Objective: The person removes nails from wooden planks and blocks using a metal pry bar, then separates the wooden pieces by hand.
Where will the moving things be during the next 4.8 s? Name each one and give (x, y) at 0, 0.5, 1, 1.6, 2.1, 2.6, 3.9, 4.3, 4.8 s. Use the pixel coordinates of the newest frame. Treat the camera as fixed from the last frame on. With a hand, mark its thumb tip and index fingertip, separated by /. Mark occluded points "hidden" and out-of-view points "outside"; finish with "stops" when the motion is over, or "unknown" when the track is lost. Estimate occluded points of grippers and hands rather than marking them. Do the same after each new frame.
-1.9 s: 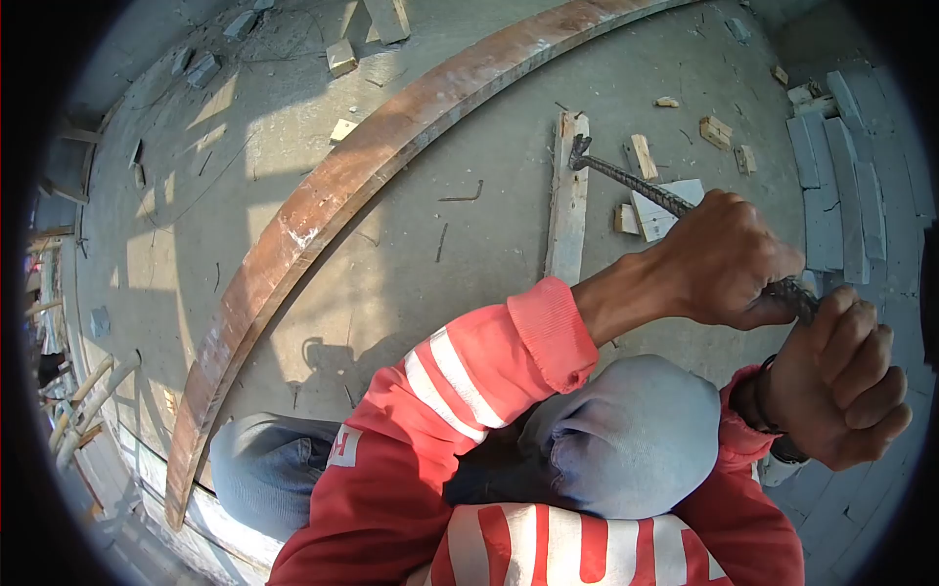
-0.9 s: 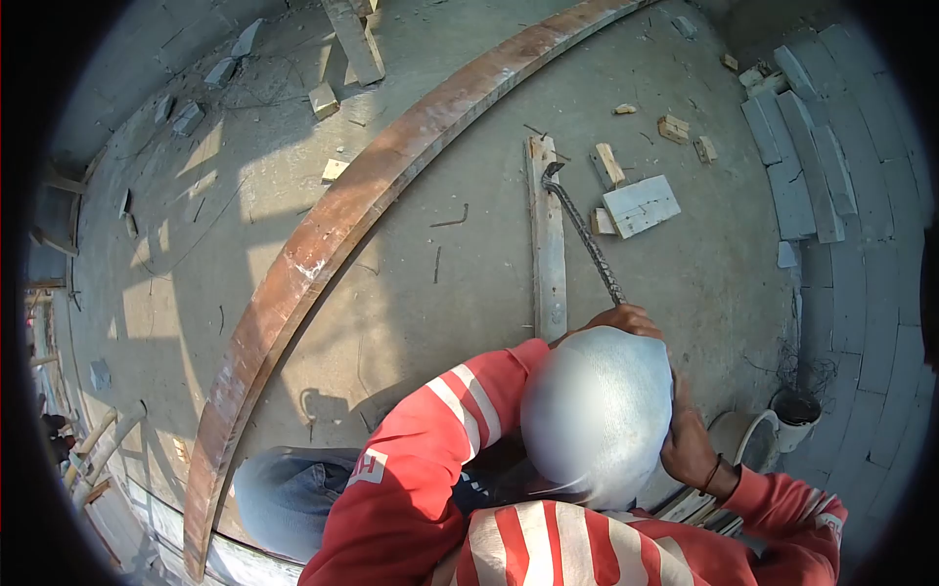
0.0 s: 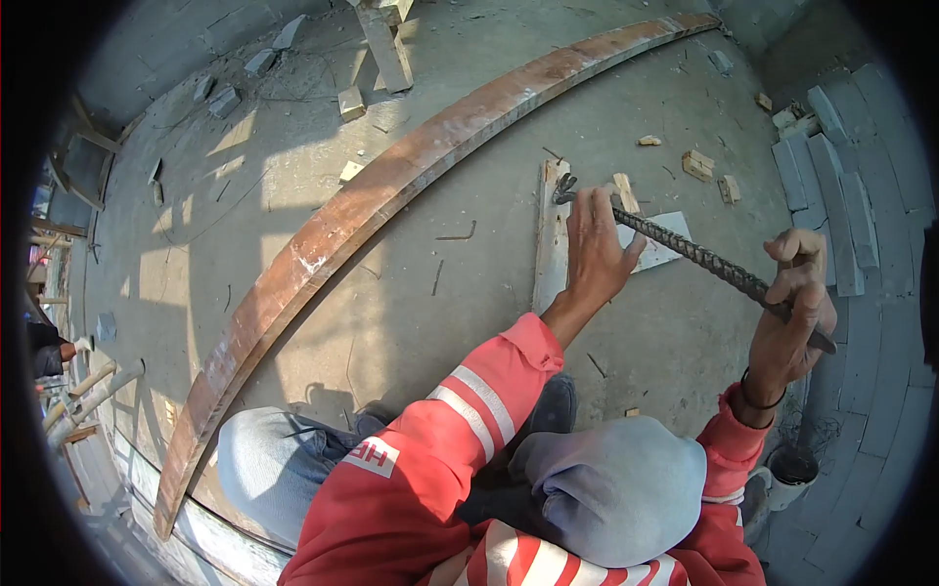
ribbed metal pry bar: (678, 245) (645, 98) (630, 85) (646, 91) (637, 125) (636, 157) (599, 285) (611, 307) (733, 337)
left hand: (637, 236)/(613, 200) (568, 287)/(552, 242) unknown
right hand: (823, 297)/(775, 289) outside/(736, 4) outside outside/(765, 20) (799, 41)/(804, 84) (826, 183)/(816, 224) (612, 426)/(632, 380) (630, 412)/(633, 387) (792, 420)/(781, 384)

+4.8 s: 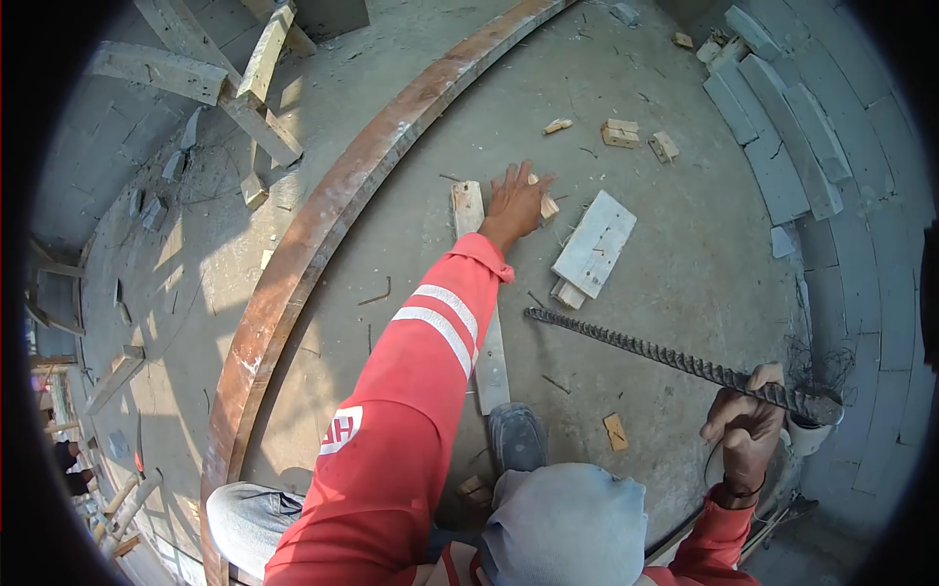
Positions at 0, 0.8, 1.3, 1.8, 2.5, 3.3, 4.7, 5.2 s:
ribbed metal pry bar: (668, 356) (647, 279) (576, 295) (521, 305) (591, 303) (554, 363) (588, 357) (640, 353)
small wooden block with nails: (541, 201) (461, 253) (438, 264) (445, 269) (466, 275) (467, 272) (496, 274) (496, 274)
left hand: (531, 211)/(548, 171) (455, 260)/(438, 243) (436, 280)/(423, 265) (442, 288)/(423, 271) (454, 297)/(441, 262) (475, 284)/(457, 255) (498, 290)/(484, 261) (500, 293)/(485, 267)
right hand: (758, 450)/(746, 394) (602, 313)/(604, 325) (576, 360)/(590, 314) (540, 355)/(534, 314) (580, 357)/(600, 312) (560, 392)/(563, 367) (589, 383)/(598, 357) (620, 379)/(631, 353)

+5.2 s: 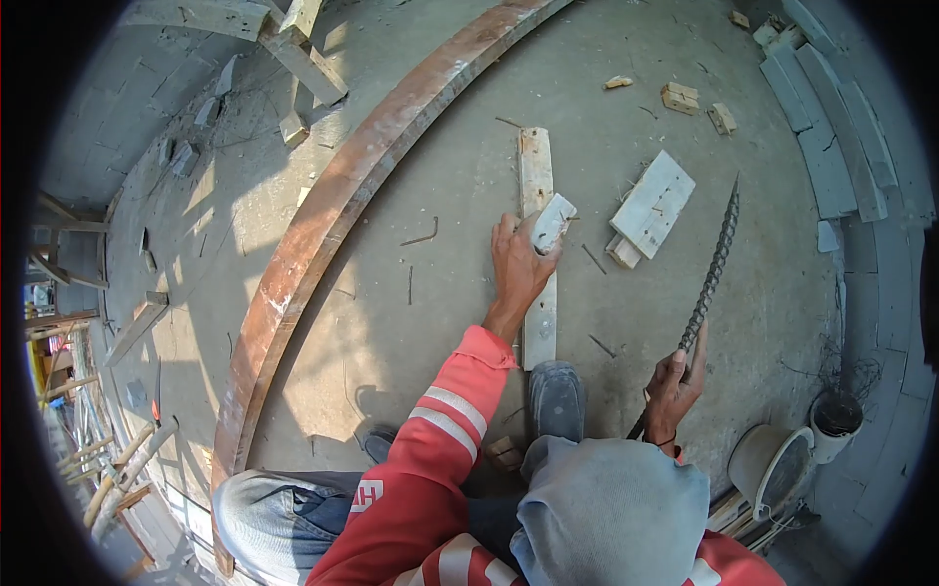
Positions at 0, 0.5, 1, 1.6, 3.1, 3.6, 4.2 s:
ribbed metal pry bar: (697, 319) (676, 313) (651, 313) (636, 326) (625, 324) (598, 335) (589, 333)
small wooden block with nails: (552, 223) (552, 223) (556, 236) (569, 242) (540, 219) (544, 220) (537, 231)
left hand: (556, 241)/(542, 212) (559, 241)/(544, 211) (534, 235)/(541, 201) (550, 234)/(563, 204) (539, 235)/(528, 197) (539, 234)/(533, 197) (543, 240)/(518, 213)
right hand: (675, 344)/(686, 319) (650, 351)/(662, 326) (647, 348)/(656, 325) (633, 359)/(641, 335) (623, 356)/(629, 334) (604, 355)/(609, 327) (597, 353)/(599, 325)

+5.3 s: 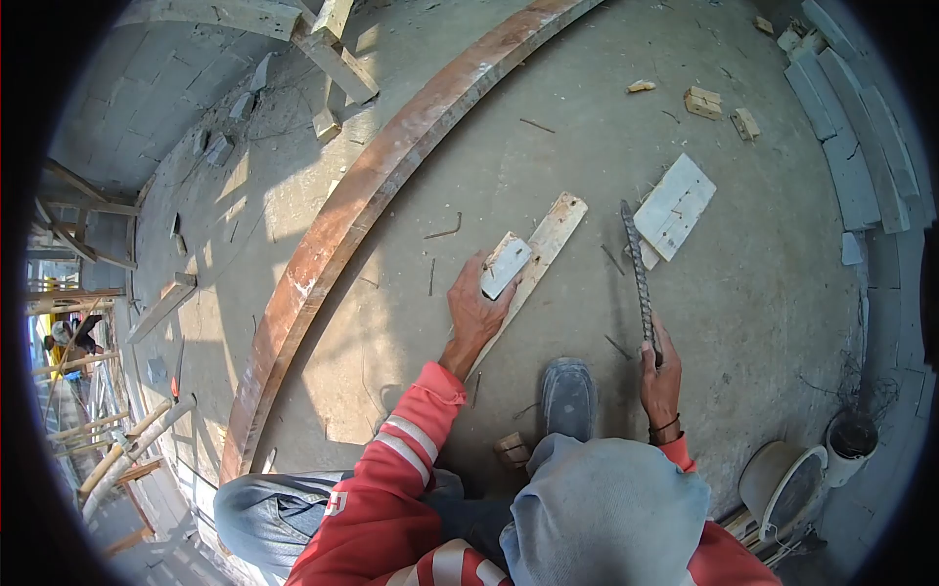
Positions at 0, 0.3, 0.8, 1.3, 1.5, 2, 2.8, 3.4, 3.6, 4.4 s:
ribbed metal pry bar: (647, 315) (617, 300) (630, 301) (667, 276) (697, 266) (659, 261) (746, 246) (637, 278) (746, 247) (735, 257)
narrow pale wooden plank: (528, 274) (528, 272) (537, 266) (556, 236) stops
small wooden block with nails: (503, 264) (539, 214) (552, 207) stops
left hand: (518, 274)/(495, 247) (545, 230)/(524, 197) (553, 220)/(537, 188) (552, 226)/(533, 200) (554, 224)/(535, 198) (555, 226)/(535, 201) (552, 225)/(533, 199) (556, 215)/(534, 193) (557, 226)/(535, 202) (556, 224)/(535, 200)
right hand: (647, 337)/(654, 313) (618, 308)/(622, 282) (636, 327)/(643, 301) (667, 310)/(677, 280) (669, 308)/(687, 271) (671, 302)/(686, 268) (704, 293)/(725, 260) (655, 290)/(663, 257) (716, 295)/(741, 262) (714, 292)/(738, 260)

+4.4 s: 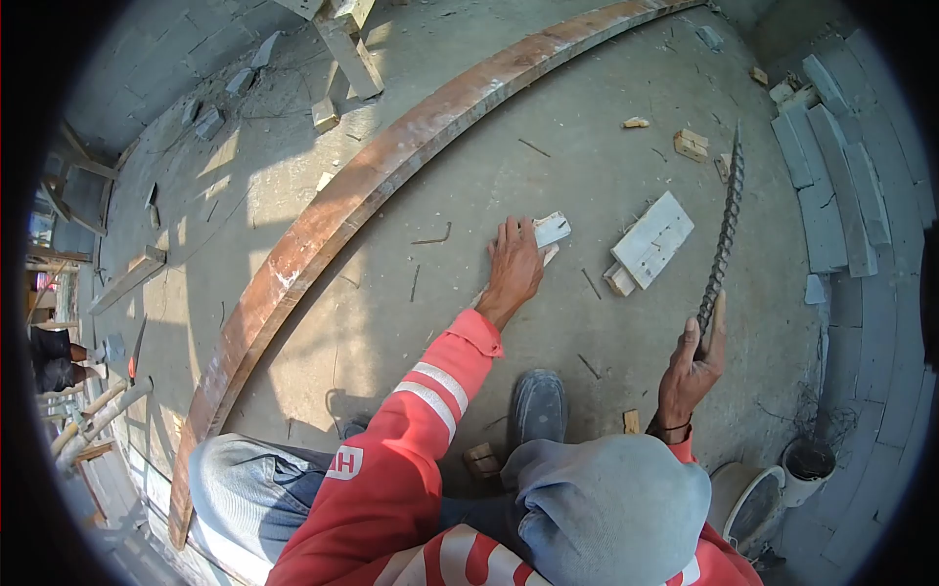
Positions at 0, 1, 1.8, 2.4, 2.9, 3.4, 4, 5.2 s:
ribbed metal pry bar: (713, 290) (700, 294) (700, 311) (737, 362) (700, 309) (671, 306) (692, 379) (656, 436)
small wooden block with nails: (549, 230) (548, 233) (544, 225) (567, 302) (560, 330) (561, 325) (557, 337) (568, 336)
left hand: (544, 244)/(527, 220) (542, 251)/(526, 222) (540, 237)/(517, 208) (559, 269)/(547, 286) (573, 279)/(542, 291) (578, 275)/(548, 287) (586, 321)/(570, 306) (589, 303)/(573, 300)
right hand: (692, 319)/(716, 292) (671, 334)/(685, 303) (681, 334)/(694, 315) (770, 347)/(736, 341) (763, 296)/(703, 297) (728, 305)/(674, 299) (757, 387)/(722, 393) (714, 513)/(703, 468)

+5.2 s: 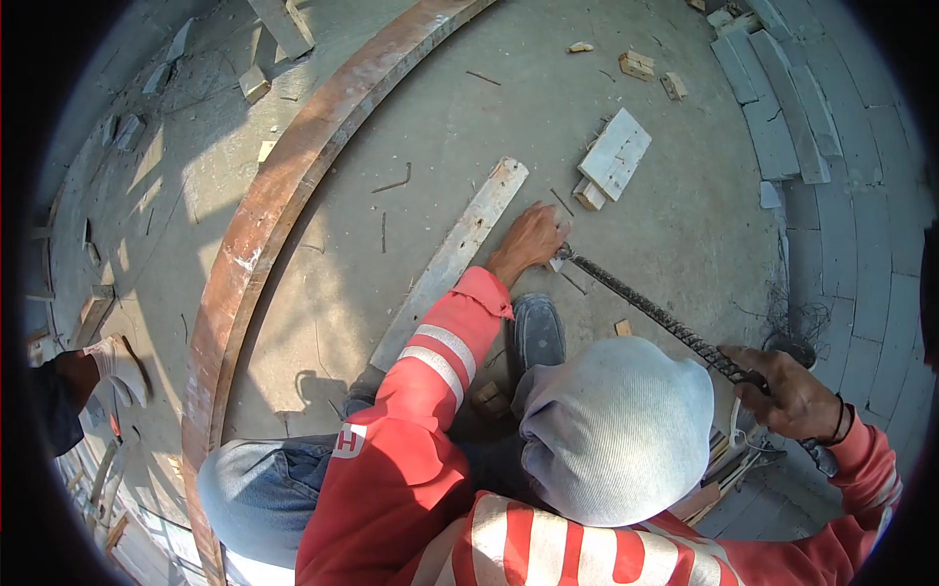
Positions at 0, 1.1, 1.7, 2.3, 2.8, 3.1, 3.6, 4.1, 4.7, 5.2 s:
ribbed metal pry bar: (678, 331) (646, 340) (632, 345) (651, 344) (633, 303) (617, 291) (676, 205) (592, 174) (492, 174) (560, 238)
small wooden block with nails: (555, 255) hidden (538, 264) (504, 251) (505, 260) (510, 206) (474, 200) (454, 226) (433, 227) (409, 227)
left hand: (568, 220)/(550, 220) (576, 225)/(565, 221) (553, 235)/(539, 219) (546, 228)/(547, 197) (510, 244)/(523, 216) (515, 180)/(514, 180) (488, 198)/(455, 172) (468, 233)/(455, 219) (443, 246)/(405, 222) (406, 221)/(396, 224)
right hand: (750, 391)/(727, 354) (714, 413)/(706, 378) (695, 407)/(698, 386) (658, 412)/(664, 405) (648, 391)/(652, 384) (668, 376)/(653, 359) (731, 204)/(726, 194) (592, 124)/(588, 124) (514, 236)/(529, 252) (568, 302)/(569, 303)

